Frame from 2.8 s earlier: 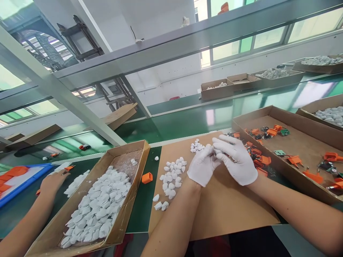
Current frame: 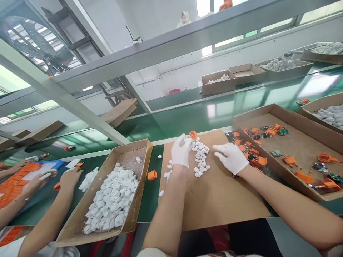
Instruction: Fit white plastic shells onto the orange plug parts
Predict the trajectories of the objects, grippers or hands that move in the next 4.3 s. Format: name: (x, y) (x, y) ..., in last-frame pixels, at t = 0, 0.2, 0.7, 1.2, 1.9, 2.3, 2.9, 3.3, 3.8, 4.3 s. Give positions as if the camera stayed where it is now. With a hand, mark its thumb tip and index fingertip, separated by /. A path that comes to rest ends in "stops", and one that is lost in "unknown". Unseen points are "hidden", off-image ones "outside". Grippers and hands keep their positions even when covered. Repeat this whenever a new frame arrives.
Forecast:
orange plug part with circuit board: (193, 134) (195, 126) (186, 123) stops
orange plug part with circuit board: hidden hidden hidden hidden (231, 151) (221, 149) (219, 145) (209, 141) (213, 144) (218, 149)
white plastic shell: hidden hidden (185, 124) (179, 128) stops
small white plastic cap: hidden hidden hidden hidden hidden (231, 137) (223, 148) (222, 149) (219, 143) (223, 145)
left hand: (192, 136)/(187, 131) (194, 129)/(192, 126) (190, 132)/(187, 131) (192, 155)/(192, 155) (237, 171)/(231, 158) (222, 157)/(217, 151) (215, 148)/(217, 145) (206, 144)/(206, 140) (206, 144)/(208, 141) (214, 147)/(218, 145)
right hand: (218, 152)/(213, 148) (213, 158)/(206, 148) (212, 159)/(210, 159) (219, 148)/(217, 146) (233, 133)/(233, 128) (234, 134)/(233, 130) (221, 143)/(222, 149) (223, 140)/(222, 137) (225, 140)/(219, 139) (223, 145)/(219, 140)

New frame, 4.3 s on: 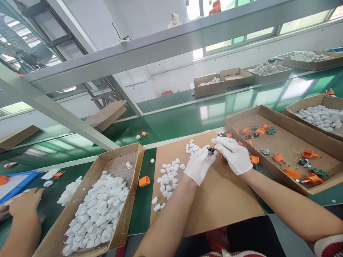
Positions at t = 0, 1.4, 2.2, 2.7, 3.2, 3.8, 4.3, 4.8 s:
left hand: (208, 149)/(211, 146) (210, 150)/(213, 152) (212, 153)/(218, 153) (214, 153)/(211, 148) (211, 151)/(215, 150) (211, 151)/(217, 149) (214, 154)/(214, 156) (211, 154)/(217, 153)
right hand: (217, 146)/(213, 141) (212, 156)/(214, 137) (214, 153)/(208, 147) (216, 155)/(212, 139) (215, 153)/(208, 141) (210, 157)/(211, 140) (206, 160)/(205, 147) (210, 158)/(207, 143)

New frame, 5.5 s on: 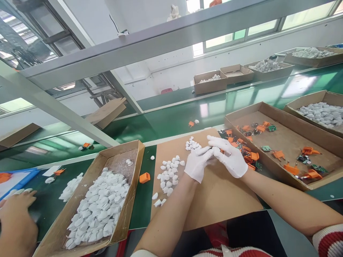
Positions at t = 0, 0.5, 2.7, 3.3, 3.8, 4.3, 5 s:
orange plug part with circuit board: (215, 151) hidden (142, 140) stops
right hand: (214, 150)/(208, 142) (215, 149)/(209, 142) (188, 162)/(184, 160) (186, 166)/(184, 164) (218, 152)/(221, 148) (210, 142)/(214, 147) (217, 137)/(217, 134)

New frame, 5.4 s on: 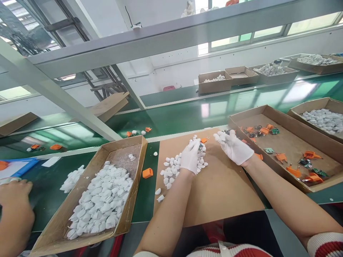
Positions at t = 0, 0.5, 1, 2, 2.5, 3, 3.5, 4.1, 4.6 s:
orange plug part with circuit board: (203, 143) (206, 145) (212, 149) (213, 151) (214, 153) (211, 153) (213, 151) stops
small white plastic cap: (217, 137) (216, 148) (216, 149) (215, 151) (214, 153) (213, 156) (213, 152) (213, 147) (211, 152)
left hand: (202, 141)/(201, 139) (205, 144)/(205, 143) (213, 149)/(217, 142) (213, 148)/(218, 151) (214, 149)/(218, 151) (209, 145)/(212, 151) (212, 147)/(217, 148) (210, 148)/(214, 144) (209, 147)/(213, 146)
right hand: (224, 134)/(222, 134) (217, 142)/(214, 138) (217, 148)/(210, 143) (214, 151)/(211, 143) (217, 152)/(210, 143) (213, 159)/(213, 138) (211, 153)/(208, 141) (213, 154)/(213, 140) (209, 155)/(209, 145)

